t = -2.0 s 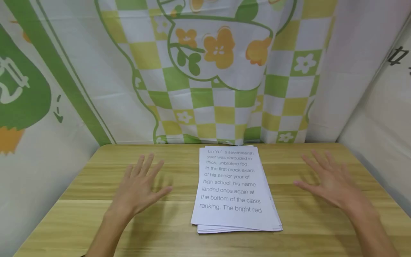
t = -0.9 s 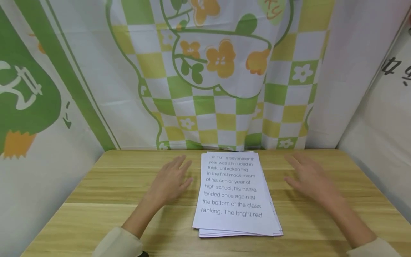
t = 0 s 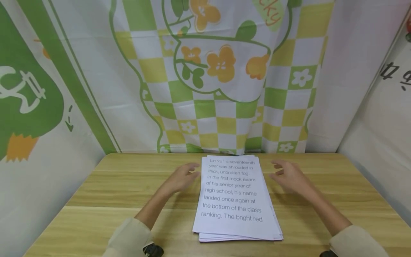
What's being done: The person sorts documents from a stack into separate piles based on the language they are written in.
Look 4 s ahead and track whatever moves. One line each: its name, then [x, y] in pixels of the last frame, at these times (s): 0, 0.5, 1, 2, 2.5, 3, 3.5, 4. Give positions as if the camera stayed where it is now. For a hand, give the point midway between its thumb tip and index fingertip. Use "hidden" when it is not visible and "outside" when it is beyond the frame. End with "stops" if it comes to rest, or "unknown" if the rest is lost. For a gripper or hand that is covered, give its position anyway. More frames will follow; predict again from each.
left hand: [194, 168] [199, 169] [202, 173] [201, 175] [199, 174] stops
right hand: [263, 167] [260, 170] [257, 173] stops

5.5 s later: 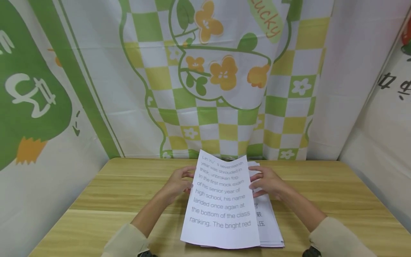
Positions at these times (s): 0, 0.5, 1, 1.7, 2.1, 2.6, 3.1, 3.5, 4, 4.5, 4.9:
white sheet with English text: [221, 198] [214, 196] [206, 195] [190, 195] [184, 194] [176, 196] [166, 197] [161, 198] stops
left hand: [188, 176] [182, 175] [173, 177] [159, 178] [153, 177] [146, 177] [137, 178] [132, 179] [132, 179] [132, 182] [137, 180]
right hand: [243, 176] [237, 174] [230, 173] [215, 173] [208, 175] [201, 178] [194, 179] [189, 182] stops

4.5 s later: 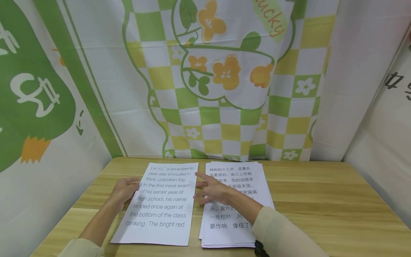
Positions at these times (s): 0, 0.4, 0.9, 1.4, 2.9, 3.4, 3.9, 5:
left hand: [135, 182] [140, 179] [165, 179] [183, 181] [200, 184] stops
right hand: [190, 184] [191, 184] [199, 189] [221, 185] [256, 179] stops

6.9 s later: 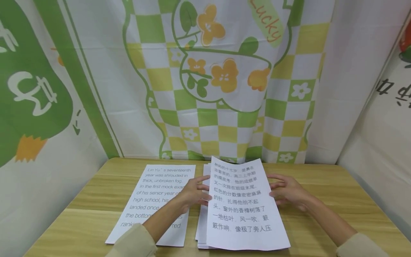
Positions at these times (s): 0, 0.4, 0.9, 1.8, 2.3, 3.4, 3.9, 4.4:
white sheet with Chinese text: [241, 201] [246, 201] [253, 201] [267, 201] [275, 197] [289, 197] [296, 197] [303, 199]
left hand: [205, 186] [210, 186] [216, 185] [229, 184] [236, 183] [250, 184] [260, 187] [270, 188]
right hand: [261, 183] [266, 182] [272, 181] [284, 181] [290, 178] [303, 177] [309, 178] unknown

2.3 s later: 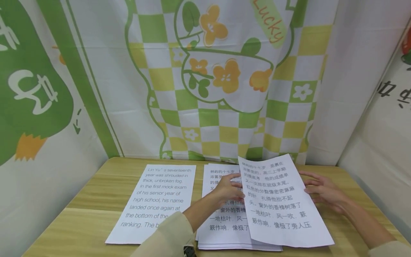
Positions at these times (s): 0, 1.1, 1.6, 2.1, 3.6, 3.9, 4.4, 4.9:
white sheet with Chinese text: [275, 198] [290, 198] [297, 199] [303, 201] stops
left hand: [236, 183] [251, 185] [261, 188] [270, 189] [267, 191] [258, 188] [236, 181] [214, 177]
right hand: [291, 179] [304, 178] [310, 179] unknown

